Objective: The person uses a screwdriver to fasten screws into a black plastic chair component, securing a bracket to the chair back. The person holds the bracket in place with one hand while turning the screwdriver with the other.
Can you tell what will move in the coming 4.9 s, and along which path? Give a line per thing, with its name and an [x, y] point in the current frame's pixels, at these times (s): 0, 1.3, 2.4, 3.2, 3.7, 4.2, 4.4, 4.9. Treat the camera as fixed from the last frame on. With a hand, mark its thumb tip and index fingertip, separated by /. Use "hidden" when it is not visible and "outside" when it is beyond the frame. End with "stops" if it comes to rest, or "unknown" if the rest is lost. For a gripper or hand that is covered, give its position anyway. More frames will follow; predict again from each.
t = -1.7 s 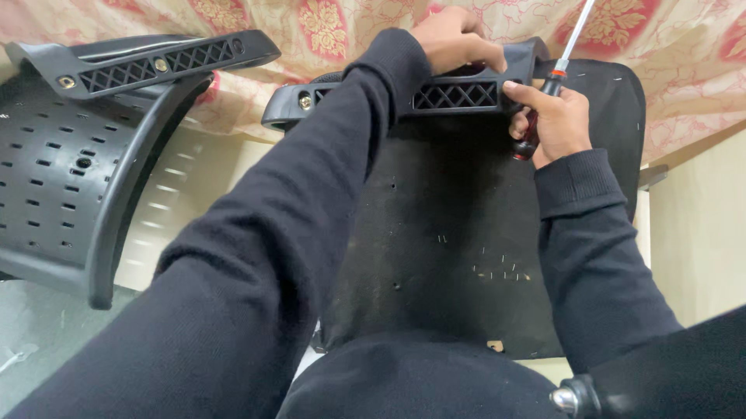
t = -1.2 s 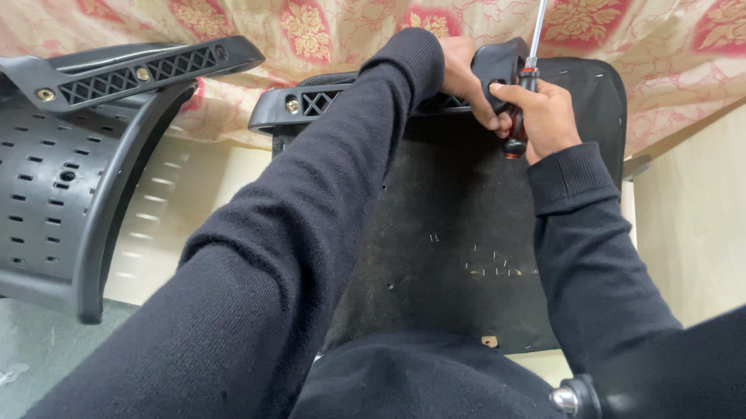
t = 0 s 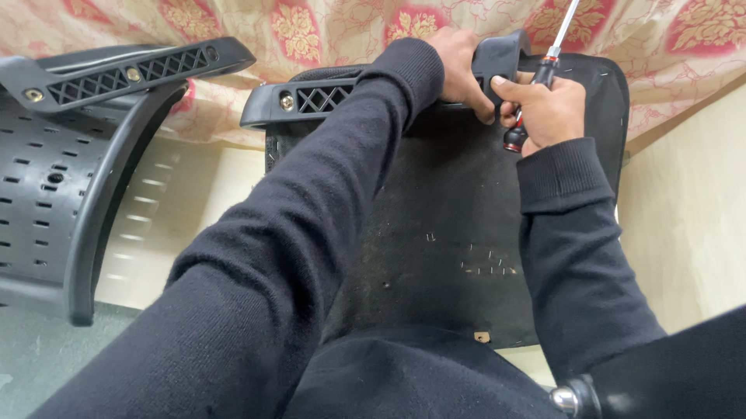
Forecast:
red and black screwdriver: [548, 64] [513, 120] [497, 135] [494, 104] [495, 103] [499, 87] [489, 82] [494, 67]
small metal screw: hidden [470, 92] [470, 92] [470, 92] [464, 88] [460, 87] [458, 87] [455, 83]
left hand: [482, 121]/[466, 71] [458, 127]/[443, 94] [462, 125]/[439, 75] [461, 122]/[434, 72] [459, 122]/[430, 73] [457, 122]/[430, 71] stops
right hand: [499, 80]/[506, 82] [481, 107]/[488, 126] [480, 156]/[501, 140] [504, 117]/[520, 100] [507, 113]/[522, 93] [519, 92]/[535, 80] [504, 63]/[520, 86] [527, 82]/[543, 43]

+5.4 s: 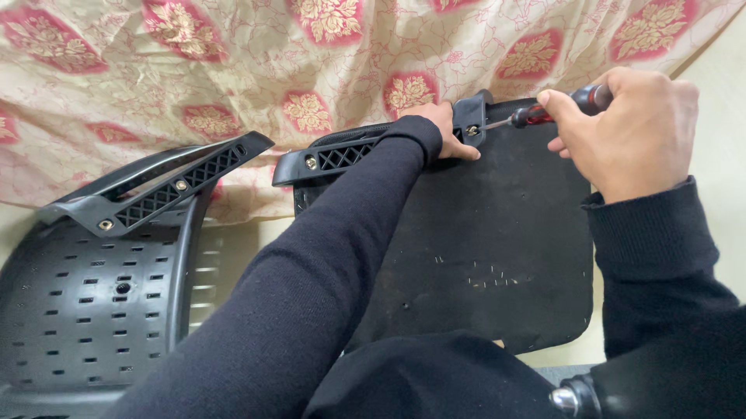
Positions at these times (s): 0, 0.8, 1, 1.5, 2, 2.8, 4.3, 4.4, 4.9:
red and black screwdriver: [528, 116] [522, 119] [513, 126] [524, 121] [516, 125] [524, 118] [509, 119] [508, 117] [502, 111]
right hand: [550, 90]/[576, 124] [535, 128]/[562, 104] [517, 110]/[558, 128] [537, 121]/[564, 89] [525, 101]/[537, 108] [541, 112]/[553, 100] [523, 124]/[529, 102] [521, 115]/[531, 95] [510, 82]/[526, 119]

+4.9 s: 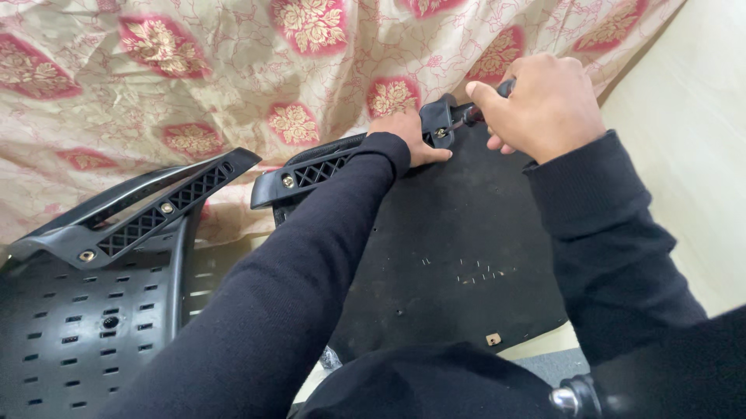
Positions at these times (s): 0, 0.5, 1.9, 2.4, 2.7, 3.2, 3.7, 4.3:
left hand: [449, 158]/[408, 121] [448, 158]/[407, 128] [449, 153]/[404, 134] stops
right hand: [478, 86]/[497, 120] [492, 100]/[522, 96] [490, 118]/[502, 92] [480, 91]/[511, 102] [484, 119]/[502, 90] [473, 90]/[504, 96] [471, 116]/[488, 90] [471, 76]/[506, 38]

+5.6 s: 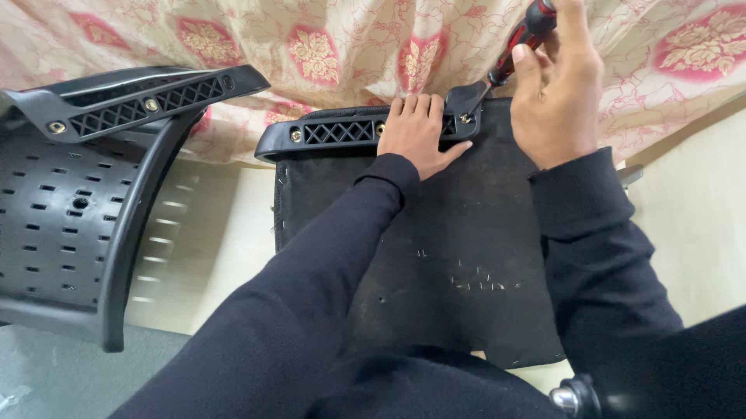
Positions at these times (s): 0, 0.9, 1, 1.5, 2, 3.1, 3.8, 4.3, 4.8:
red and black screwdriver: [501, 70] [512, 78] [508, 81] [504, 75] [509, 73] [515, 77] [518, 75] [513, 78] [521, 83]
small metal screw: [465, 118] [471, 116] [470, 116] [474, 113] stops
left hand: [470, 145]/[434, 99] [468, 137]/[431, 95] [467, 137]/[431, 96] [460, 135]/[432, 91] [456, 145]/[431, 93] [468, 73]/[422, 84] [476, 76]/[425, 101] stops
right hand: [525, 53]/outside [533, 58]/[563, 15] [527, 59]/[558, 18] [527, 54]/[542, 13] [519, 51]/[559, 21] [538, 49]/[592, 4] [527, 56]/[571, 4] [522, 51]/[557, 14] [526, 46]/[598, 35]

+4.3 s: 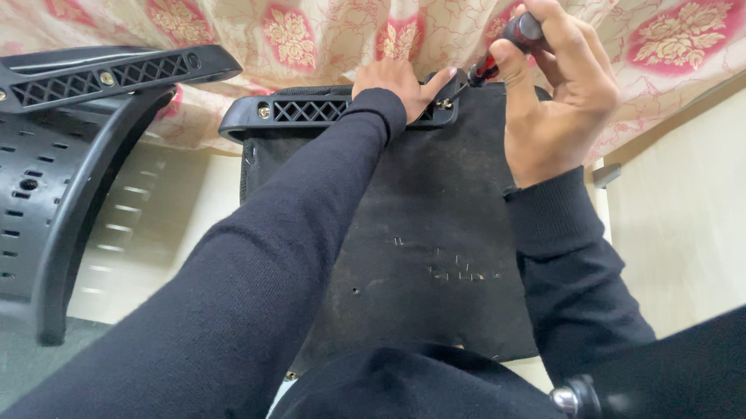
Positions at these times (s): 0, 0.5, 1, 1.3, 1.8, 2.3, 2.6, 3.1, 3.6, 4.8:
red and black screwdriver: [483, 71] [492, 77] [492, 74] [480, 74] [485, 68] [479, 48] [478, 60] [481, 62] [487, 65] [479, 63]
right hand: [493, 42]/[529, 2] [498, 37]/[572, 28] [530, 63]/[571, 23] [484, 51]/[540, 18] [482, 79]/[552, 34] [463, 49]/[558, 6] [496, 41]/[555, 3] [505, 21]/[542, 36] [506, 15]/[553, 1] [512, 24]/[531, 27]

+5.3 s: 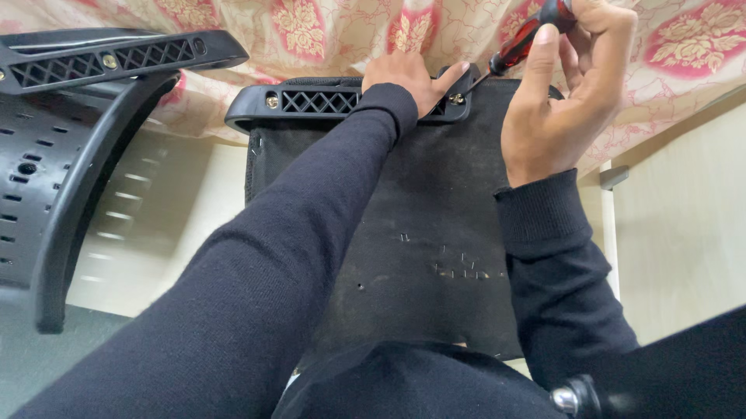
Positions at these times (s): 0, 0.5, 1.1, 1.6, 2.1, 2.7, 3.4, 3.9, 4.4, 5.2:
red and black screwdriver: [505, 58] [504, 58] [508, 62] [505, 68] [492, 74] [473, 81] [475, 87] [484, 119] [512, 130] [475, 112]
small metal screw: [457, 99] [457, 100] [457, 101] [456, 103] [457, 100] [447, 101] [442, 112] [443, 109] stops
left hand: [466, 66]/[413, 85] [467, 67]/[413, 83] [467, 67]/[413, 83] [466, 70]/[413, 86] [464, 69]/[413, 86] [463, 80]/[407, 98] [457, 88]/[404, 104] [455, 88]/[403, 101] [451, 92]/[402, 105] [452, 92]/[400, 107]
right hand: [546, 25]/[563, 21] [531, 33]/[566, 18] [526, 36]/[569, 27] [521, 45]/[572, 26] [506, 63]/[539, 57] [487, 80]/[546, 47] [502, 75]/[533, 67] [517, 98]/[529, 115] [541, 129]/[567, 123] [495, 117]/[519, 100]

